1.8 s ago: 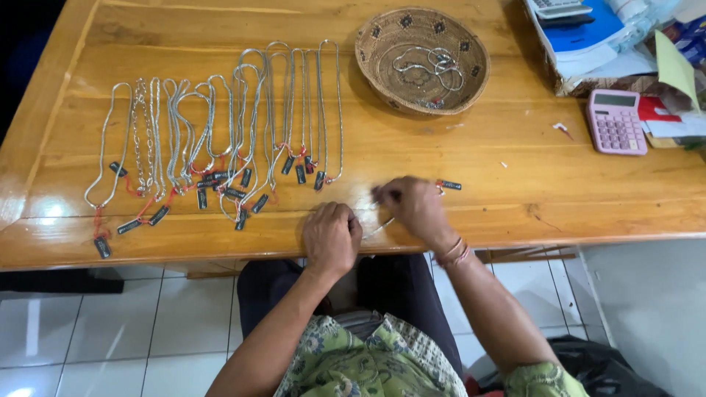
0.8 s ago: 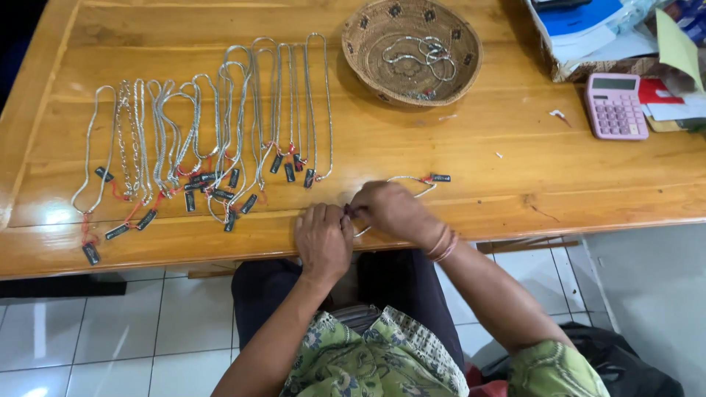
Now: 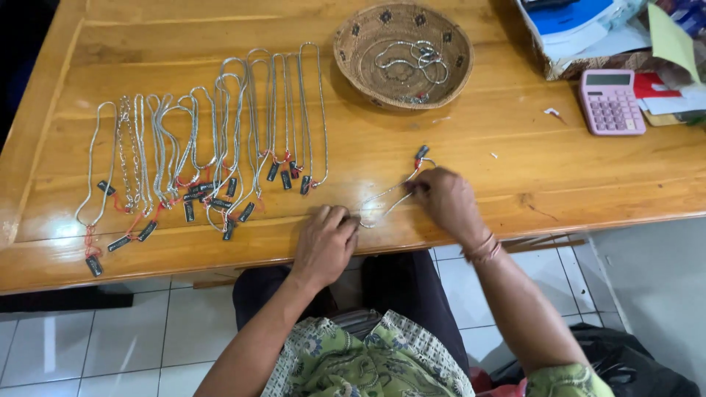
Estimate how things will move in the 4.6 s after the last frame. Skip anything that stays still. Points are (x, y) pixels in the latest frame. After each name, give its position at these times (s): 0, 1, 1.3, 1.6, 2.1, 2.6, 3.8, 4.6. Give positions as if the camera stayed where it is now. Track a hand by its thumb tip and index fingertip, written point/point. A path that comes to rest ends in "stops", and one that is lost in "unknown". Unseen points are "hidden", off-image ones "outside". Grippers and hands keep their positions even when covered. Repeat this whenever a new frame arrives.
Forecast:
silver chain necklace with black tag: (392, 196) (386, 198) (407, 183) (375, 205) (395, 183) (375, 208) (389, 200) (381, 207)
small purple polishing cloth: (413, 187) (400, 200) (359, 204) (365, 199) (348, 214) (366, 190) (424, 194) (400, 216)
left hand: (357, 232)/(355, 225) (376, 245)/(372, 227) (374, 251)/(365, 232) (378, 257)/(366, 235) (375, 254)/(365, 233) (377, 256)/(365, 233) (361, 241)/(359, 237) (375, 242)/(367, 242)
right hand: (416, 190)/(412, 188) (400, 205)/(398, 201) (362, 207)/(357, 205) (367, 202)/(365, 199) (354, 219)/(352, 217) (371, 192)/(366, 193) (427, 200)/(424, 194) (398, 223)/(397, 221)

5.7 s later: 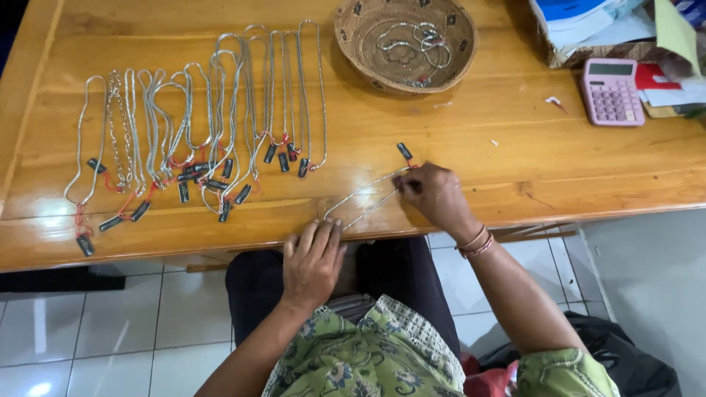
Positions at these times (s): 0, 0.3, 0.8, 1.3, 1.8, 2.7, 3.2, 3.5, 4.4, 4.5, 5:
silver chain necklace with black tag: (370, 196) (389, 182) (355, 208) (384, 179) (372, 185) (370, 193) (374, 196) (374, 196) (383, 181) (391, 181) (354, 204)
small purple polishing cloth: (402, 183) (335, 209) (355, 186) (338, 203) (352, 218) (400, 187) (448, 190) (439, 192) (341, 209) (330, 211) (350, 183)
left hand: (347, 245)/(340, 223) (346, 251)/(339, 227) (346, 251)/(339, 226) (344, 248)/(338, 225) (351, 250)/(341, 222) (348, 250)/(339, 223) (325, 225)/(323, 209) (318, 228)/(320, 220) (347, 246)/(338, 226) stops
right hand: (402, 187)/(401, 183) (334, 212)/(332, 209) (359, 189)/(356, 188) (340, 204)/(343, 204) (355, 221)/(348, 220) (397, 186)/(399, 188) (455, 194)/(450, 191) (444, 197)/(440, 193) (326, 223)/(332, 223) (333, 215)/(339, 215) (353, 183)/(352, 183)

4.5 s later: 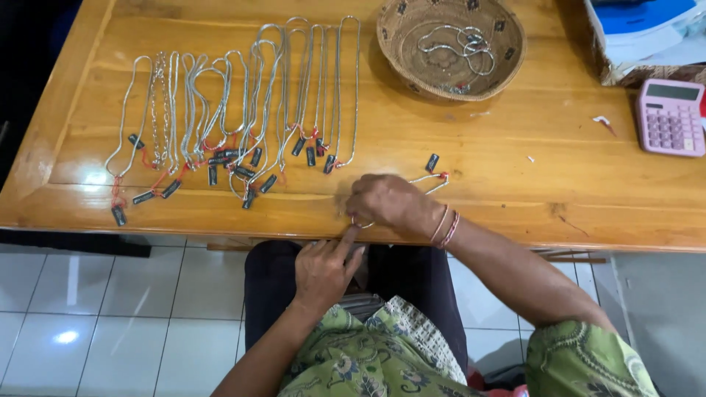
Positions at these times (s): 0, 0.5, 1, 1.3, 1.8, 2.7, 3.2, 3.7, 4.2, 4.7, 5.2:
silver chain necklace with black tag: (417, 186) (376, 206) (393, 189) (395, 187) (402, 188) (412, 193) (416, 196) (413, 203) (410, 206) (425, 201) (424, 213)
small purple polishing cloth: (352, 210) (374, 184) (376, 213) (390, 207) (387, 209) (430, 202) (487, 184) (434, 189) (441, 193) (452, 202) (451, 205)
left hand: (361, 247)/(358, 225) (363, 251)/(357, 223) (344, 220)/(357, 208) (361, 227)/(363, 211) (362, 227)/(365, 210) (390, 229)/(384, 229) (406, 194)/(406, 184) (421, 183)/(419, 180) (414, 185)/(416, 185) (416, 197)/(424, 200) (417, 211)/(425, 209)
right hand: (354, 215)/(360, 215) (378, 184)/(376, 184) (377, 217)/(373, 212) (388, 208)/(385, 205) (389, 211)/(386, 212) (426, 208)/(424, 203) (494, 185)/(492, 183) (426, 190)/(425, 184) (426, 194)/(430, 187) (436, 194)/(434, 189) (435, 196)/(431, 191)

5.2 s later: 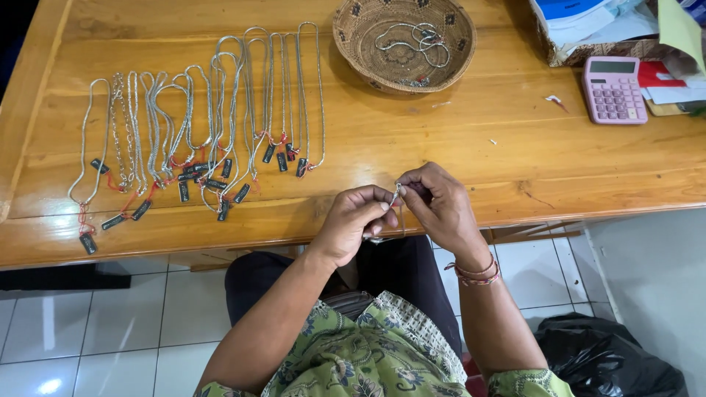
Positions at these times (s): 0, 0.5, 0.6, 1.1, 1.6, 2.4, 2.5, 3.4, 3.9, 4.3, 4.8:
silver chain necklace with black tag: (395, 205) (386, 214) (387, 221) (383, 218) (385, 207) (398, 206) (398, 208) (385, 208) (392, 218) (397, 225) (399, 239)
small purple polishing cloth: (419, 194) (401, 197) (394, 196) (386, 195) (394, 193) (425, 223) (411, 214) (405, 206) (402, 199) (416, 233) (410, 223)
left hand: (389, 205)/(396, 202) (387, 207)/(396, 200) (390, 208)/(396, 204) (386, 215)/(395, 211) (391, 219)/(402, 210) (393, 222)/(405, 210) (396, 224)/(408, 219) (399, 233)/(411, 230) (400, 238)/(412, 235) (395, 241)/(402, 226) (385, 251)/(401, 236)
right hand: (403, 188)/(399, 183) (392, 198)/(394, 185) (389, 197)/(390, 181) (385, 193)/(386, 188) (393, 190)/(400, 192) (422, 213)/(420, 205) (402, 215)/(407, 201) (401, 207)/(399, 217) (401, 194)/(395, 219) (429, 221)/(408, 207) (412, 215)/(401, 224)

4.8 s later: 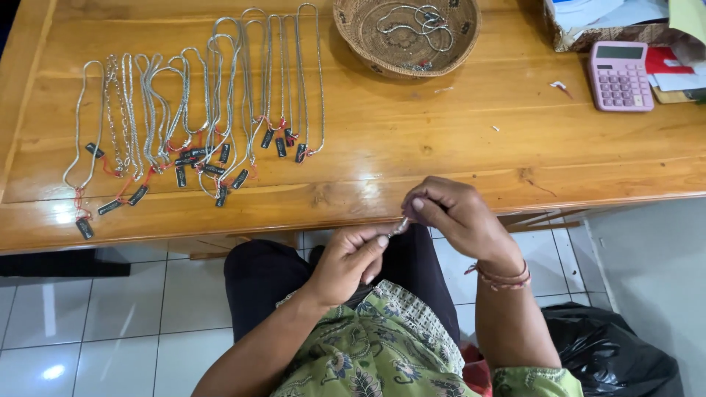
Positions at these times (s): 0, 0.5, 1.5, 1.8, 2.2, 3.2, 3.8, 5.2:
silver chain necklace with black tag: (400, 226) (386, 205) (375, 204) (372, 204) (386, 203) (395, 208) (386, 206) (390, 214)
small purple polishing cloth: (411, 210) (386, 224) (378, 208) (397, 190) (380, 223) (394, 225) (385, 230) (388, 245)
left hand: (386, 238)/(403, 223) (377, 232)/(396, 215) (385, 231)/(402, 245) (373, 224)/(383, 198) (390, 228)/(413, 223) (400, 252)/(407, 211) (387, 243)/(391, 196) (395, 269)/(408, 228)
right hand: (414, 201)/(402, 211) (384, 228)/(386, 206) (384, 203)/(383, 192) (417, 189)/(405, 182) (388, 217)/(390, 225) (404, 214)/(401, 237) (385, 225)/(380, 232) (385, 226)/(385, 254)

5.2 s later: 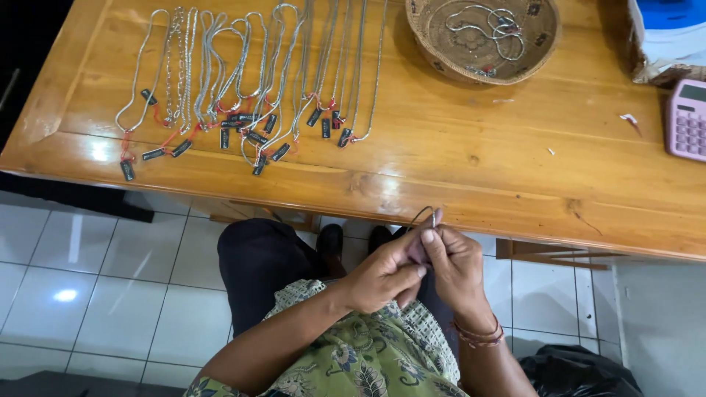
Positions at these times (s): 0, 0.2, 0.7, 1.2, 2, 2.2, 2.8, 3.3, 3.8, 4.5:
silver chain necklace with black tag: (428, 216) (422, 211) (428, 209) (430, 211) (425, 221) (419, 232) (401, 242) (399, 230) (379, 229) (383, 210)
small purple polishing cloth: (419, 247) (412, 238) (418, 237) (428, 238) (414, 255) (427, 243) (418, 251) (447, 230) (437, 199) hidden
left hand: (422, 273)/(445, 234) (412, 265)/(434, 220) (422, 263)/(446, 217) (424, 265)/(441, 204) (414, 278)/(432, 218) (414, 275)/(434, 212) (392, 262)/(412, 248) (375, 237)/(383, 235) (378, 217)/(405, 217) (369, 203)/(390, 190)
right hand: (420, 227)/(414, 256) (417, 215)/(408, 245) (429, 224)/(410, 241) (436, 215)/(412, 240) (417, 239)/(409, 250) (435, 226)/(424, 242) (417, 257)/(417, 262) (422, 225)/(413, 232) (422, 195)/(418, 180) (397, 244)/(399, 246)

